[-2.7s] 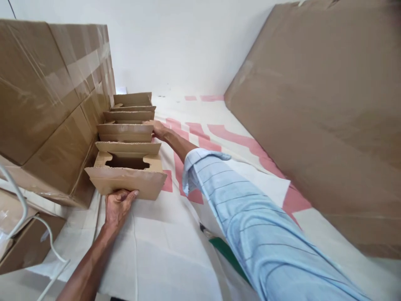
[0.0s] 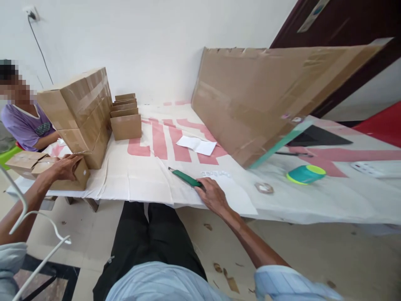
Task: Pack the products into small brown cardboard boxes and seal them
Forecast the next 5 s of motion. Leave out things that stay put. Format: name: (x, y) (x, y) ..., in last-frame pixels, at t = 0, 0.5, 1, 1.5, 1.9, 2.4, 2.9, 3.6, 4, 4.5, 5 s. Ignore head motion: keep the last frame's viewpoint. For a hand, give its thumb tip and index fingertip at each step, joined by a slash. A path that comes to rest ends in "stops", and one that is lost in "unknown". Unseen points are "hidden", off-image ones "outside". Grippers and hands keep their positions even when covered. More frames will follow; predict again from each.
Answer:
small brown cardboard box: (63, 173) (124, 181) (126, 183) (152, 183) (154, 182) (153, 183) (148, 185) (147, 184) (147, 185) (146, 183) (140, 179)
green utility knife: (186, 178) (182, 177) (193, 186) (193, 186) (193, 186) (193, 186) (193, 186) (185, 156) (142, 168) (152, 163) (192, 163)
left hand: (80, 180)/(86, 158) (149, 187)/(148, 158) (106, 188)/(98, 158) (138, 203)/(122, 167) (147, 206)/(131, 170) (144, 205)/(131, 173) (135, 201)/(126, 182) (136, 195)/(128, 177) (137, 196)/(128, 176) (134, 193)/(126, 174) (127, 193)/(117, 165)
right hand: (196, 187)/(193, 183) (185, 181)/(183, 176) (159, 182)/(156, 173) (178, 178)/(176, 171) (185, 179)/(182, 172) (182, 180)/(180, 173) (182, 172)/(181, 171) (192, 162)/(191, 164) (144, 166)/(149, 169) (152, 161)/(159, 161) (193, 165)/(190, 163)

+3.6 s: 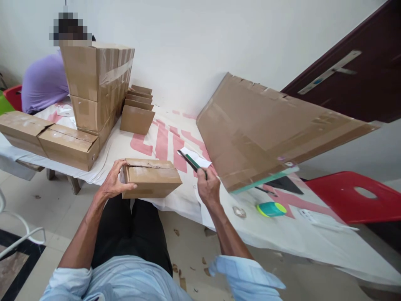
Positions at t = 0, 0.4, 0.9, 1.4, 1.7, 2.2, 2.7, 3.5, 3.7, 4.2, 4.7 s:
small brown cardboard box: (150, 178) (151, 179) (151, 177) (146, 172) (146, 171) (146, 170) (146, 171) (149, 173) (149, 173) (158, 175) (158, 175)
green utility knife: (191, 162) (156, 161) (162, 159) (192, 171) (175, 184) (177, 186) stops
red snack packet: hidden hidden hidden hidden hidden (145, 174) (145, 174) (141, 175) (141, 174) (163, 147) (159, 124)
left hand: (136, 186)/(131, 166) (136, 187)/(131, 165) (134, 184)/(130, 162) (126, 182)/(123, 151) (125, 182)/(121, 147) (126, 181)/(121, 146) (127, 182)/(123, 150) (128, 183)/(124, 152) (127, 183)/(124, 152) (138, 166)/(135, 139) (143, 125)/(139, 127)
right hand: (197, 170)/(192, 172) (158, 160)/(160, 165) (163, 157)/(169, 160) (195, 172)/(191, 170) (179, 174)/(175, 170) (161, 191)/(159, 190) (153, 182)/(149, 181) (152, 178)/(148, 180) (152, 174)/(150, 177) (179, 140)/(185, 150) (189, 118)/(168, 119)

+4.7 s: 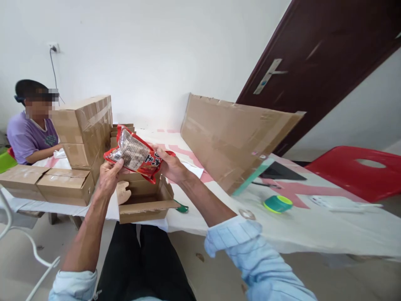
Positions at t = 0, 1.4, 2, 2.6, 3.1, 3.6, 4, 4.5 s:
small brown cardboard box: (145, 199) (145, 199) (149, 189) (138, 162) (131, 160) (128, 152) stops
green utility knife: (182, 208) (182, 208) (182, 208) (182, 208) (182, 208) (182, 208) (170, 202) (170, 199)
red snack packet: (135, 155) (131, 136) (127, 160) (130, 148) hidden hidden hidden hidden
left hand: (122, 159)/(122, 159) (124, 146)/(119, 135) (125, 163)/(120, 158) unknown
right hand: (155, 147)/(144, 148) (146, 136)/(143, 130) (157, 175)/(155, 179) (151, 155)/(157, 158) (143, 142)/(143, 147) (170, 191)/(170, 190) (170, 206)/(170, 201) (174, 204)/(171, 200)

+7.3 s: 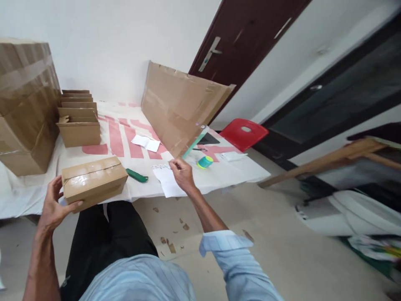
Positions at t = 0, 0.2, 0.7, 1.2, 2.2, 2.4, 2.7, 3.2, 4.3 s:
small brown cardboard box: (94, 181) (91, 182) (92, 182) (96, 182) (101, 187) (102, 188) (101, 189) (100, 188) (94, 183)
green utility knife: (137, 176) (137, 176) (137, 176) (137, 176) (135, 161) (108, 168) (92, 171) (119, 163) hidden
left hand: (82, 200)/(63, 176) (83, 200)/(60, 175) (83, 200)/(61, 176) (83, 200)/(63, 176) (83, 206)/(72, 180) (85, 207)/(74, 180) (85, 207)/(75, 180) (85, 206)/(74, 179) (79, 206)/(61, 170)
right hand: (170, 162)/(168, 166) (165, 170)/(162, 172) (156, 171)/(155, 174) (160, 173)/(156, 174) (141, 163)/(139, 164) (115, 164)/(116, 167) (95, 169)/(101, 172) (121, 161)/(126, 162) (113, 197)/(111, 198)

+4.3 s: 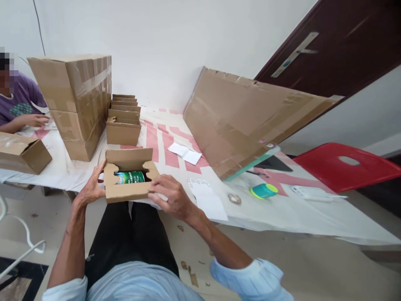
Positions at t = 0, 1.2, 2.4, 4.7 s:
green lidded can: (130, 177) (127, 179) (136, 169) (132, 113)
left hand: (115, 191)/(106, 158) (115, 192)/(107, 160) (120, 189)/(110, 154) (127, 116)/(120, 100)
right hand: (149, 193)/(146, 193) (135, 185)/(130, 177) (139, 174)/(132, 158) (135, 121)/(130, 116)

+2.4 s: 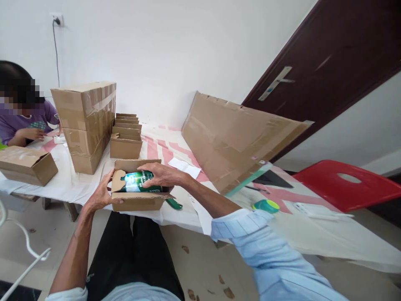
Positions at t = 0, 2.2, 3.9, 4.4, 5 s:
small brown cardboard box: (139, 187) (141, 191) (150, 186) (137, 159) (124, 153)
green lidded can: (140, 181) (137, 132) (135, 144) (139, 129) (139, 129)
left hand: (124, 201)/(115, 167) (132, 134)/(126, 120) (134, 157)/(128, 143) (111, 168)/(111, 169) (128, 164)/(127, 167)
right hand: (143, 187)/(135, 171) (140, 138)/(135, 133) (161, 176)/(163, 177) (151, 148)/(154, 151) (149, 138)/(147, 143)

